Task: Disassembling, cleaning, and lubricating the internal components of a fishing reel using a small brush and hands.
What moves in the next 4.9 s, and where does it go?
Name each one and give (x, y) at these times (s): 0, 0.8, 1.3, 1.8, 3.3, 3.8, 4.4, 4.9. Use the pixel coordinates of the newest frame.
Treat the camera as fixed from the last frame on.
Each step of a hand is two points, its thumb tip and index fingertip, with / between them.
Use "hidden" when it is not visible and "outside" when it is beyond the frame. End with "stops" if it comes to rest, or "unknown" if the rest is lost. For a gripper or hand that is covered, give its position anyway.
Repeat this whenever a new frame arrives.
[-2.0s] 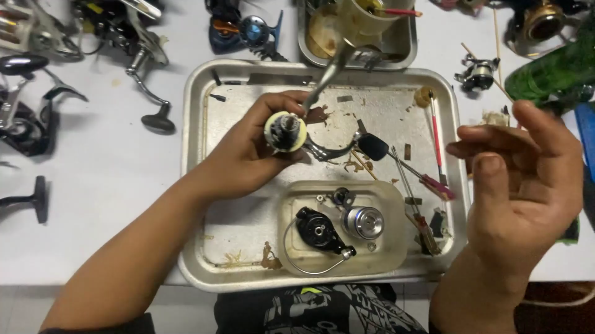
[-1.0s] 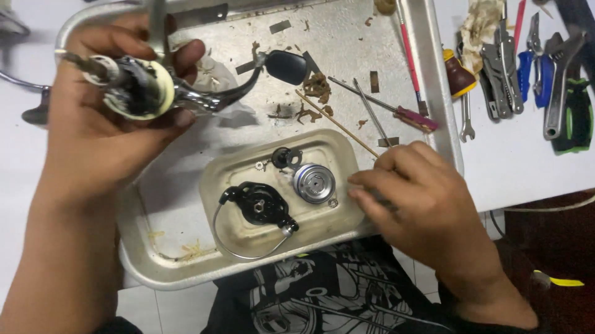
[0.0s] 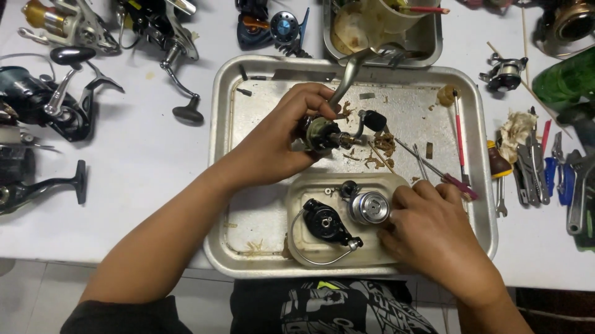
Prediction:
spinning reel body with crank handle: (321, 133) (325, 140) (324, 141) (326, 143) (329, 147) stops
small metal nut and pinion piece: hidden (400, 146) (394, 148) (384, 151) (367, 154) (367, 155) (371, 157) (372, 157)
left hand: (329, 155)/(334, 118) (324, 162)/(335, 128) (313, 162)/(335, 130) (316, 163)/(337, 130) (319, 167)/(338, 135) stops
right hand: (379, 237)/(394, 226) (411, 151)/(403, 132) (391, 165)/(395, 138) (381, 164)/(390, 144) (361, 163)/(374, 149) (362, 162)/(372, 146) (368, 162)/(376, 151) (367, 162)/(376, 152)

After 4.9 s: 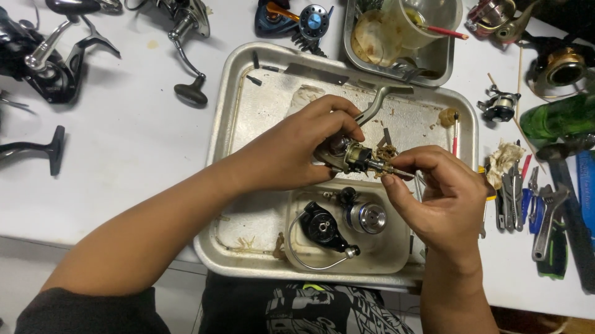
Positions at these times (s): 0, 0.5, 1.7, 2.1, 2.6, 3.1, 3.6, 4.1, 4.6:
spinning reel body with crank handle: (346, 155) (347, 154) (339, 147) (339, 152) (344, 156) (341, 150) (340, 138) stops
small metal nut and pinion piece: (388, 169) (389, 169) (396, 158) (385, 165) (382, 166) (376, 160) (371, 140) (375, 131) (374, 133)
left hand: (330, 169)/(357, 143) (330, 169)/(358, 143) (340, 171)/(356, 136) (337, 175)/(358, 143) (343, 177)/(362, 145) (348, 171)/(364, 142) (352, 160)/(366, 122) (348, 167)/(367, 121) (350, 172)/(363, 126)
right hand: (384, 173)/(394, 164) (388, 174)/(397, 164) (410, 175)/(418, 153) (391, 167)/(396, 162) (391, 169)/(395, 162) (386, 163)/(389, 155) (381, 140)/(386, 131) (386, 129)/(390, 120) (388, 133)/(386, 124)

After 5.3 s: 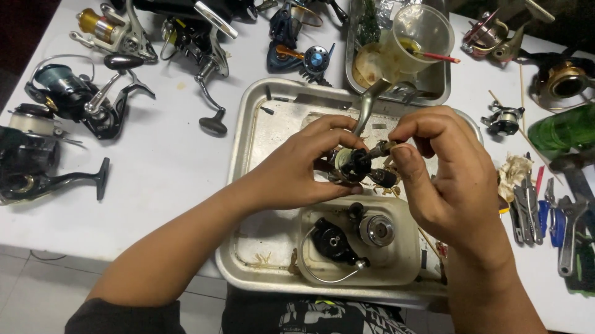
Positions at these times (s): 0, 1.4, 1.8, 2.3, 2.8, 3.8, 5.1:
spinning reel body with crank handle: (350, 163) (340, 142) (341, 142) (339, 140) (334, 131) (300, 103) (371, 119)
small metal nut and pinion piece: (383, 148) (415, 207) (402, 217) (410, 213) (400, 214) (350, 144) hidden
left hand: (357, 194)/(363, 151) (353, 168)/(350, 132) (354, 168)/(350, 129) (353, 165)/(347, 127) (348, 154)/(340, 116) (328, 123)/(308, 83) (394, 151)/(385, 116)
right hand: (401, 142)/(397, 136) (428, 209)/(426, 206) (409, 219)/(409, 213) (417, 217)/(420, 210) (406, 218)/(408, 211) (352, 133)/(353, 136) (437, 142)/(443, 123)

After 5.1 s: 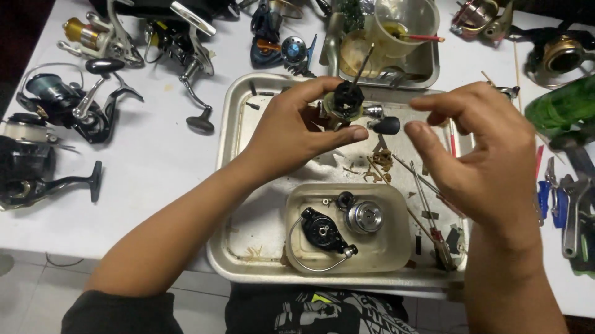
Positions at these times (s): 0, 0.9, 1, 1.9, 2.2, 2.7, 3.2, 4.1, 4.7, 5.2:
spinning reel body with crank handle: (342, 104) (334, 121) (324, 113) (318, 110) (318, 111) (319, 114) (327, 122) (346, 120) (375, 120) (372, 123)
thin screwdriver with magenta handle: (420, 179) (420, 179) (420, 179) (420, 179) (420, 179) (446, 178) (425, 173) (427, 174) (439, 159) (422, 135)
left hand: (366, 134)/(357, 101) (350, 149)/(340, 107) (342, 142)/(332, 104) (340, 135)/(328, 100) (339, 137)/(328, 99) (336, 144)/(331, 99) (344, 151)/(336, 111) (361, 151)/(358, 110) (390, 143)/(384, 117) (390, 142)/(377, 105)
right hand: (409, 123)/(415, 104) (429, 154)/(404, 145) (427, 189)/(397, 178) (404, 212)/(385, 191) (401, 219)/(382, 193) (446, 192)/(445, 186) (433, 187)/(434, 182) (420, 196)/(422, 190) (439, 171)/(446, 172) (440, 154)/(433, 135)

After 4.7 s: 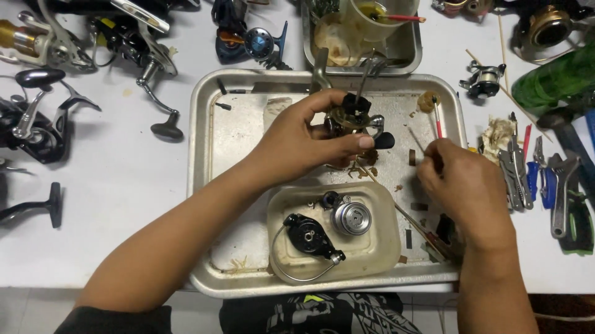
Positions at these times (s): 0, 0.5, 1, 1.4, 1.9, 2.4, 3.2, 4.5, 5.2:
thin screwdriver with magenta handle: (424, 152) (400, 136) (381, 134) (379, 131) (373, 131) (373, 131) (377, 135) stops
left hand: (368, 145)/(362, 113) (368, 143)/(354, 100) (368, 140)/(358, 110) (366, 140)/(354, 104) (366, 139)/(353, 105) (366, 139)/(353, 105) (364, 139)/(353, 108) (349, 128)/(361, 117) (346, 131)/(359, 118)
right hand: (425, 162)/(432, 162) (423, 151)/(414, 131) (412, 153)/(389, 138) (410, 149)/(388, 136) (405, 148)/(386, 135) (406, 149)/(387, 135) (409, 149)/(391, 137) (396, 153)/(383, 139) (389, 159)/(381, 141)

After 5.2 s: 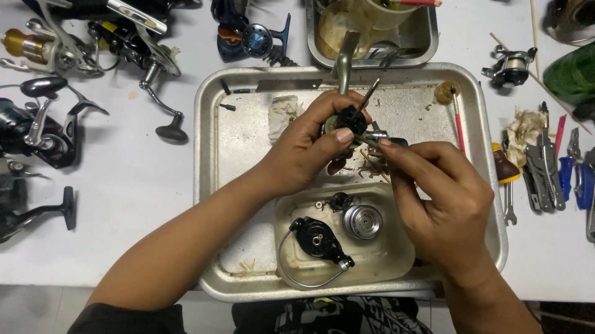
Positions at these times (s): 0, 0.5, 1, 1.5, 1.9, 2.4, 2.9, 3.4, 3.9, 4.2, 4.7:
thin screwdriver with magenta handle: (377, 146) (379, 146) (386, 149) (380, 148) (382, 150) (395, 145) (417, 175) (382, 163) (376, 155) stops
left hand: (348, 133)/(365, 117) (350, 136)/(367, 119) (351, 139)/(371, 125) (346, 135)/(364, 115) (343, 135)/(366, 115) (341, 136)/(361, 105) (357, 137)/(356, 117) (350, 141)/(360, 116) stops
right hand: (398, 161)/(388, 142) (402, 155)/(391, 144) (402, 157)/(397, 144) (397, 158)/(391, 143) (397, 159)/(392, 145) (406, 153)/(399, 140) (426, 196)/(419, 172) (400, 183)/(388, 161) (388, 172)/(383, 152) (388, 163)/(382, 149) (398, 172)/(383, 149)

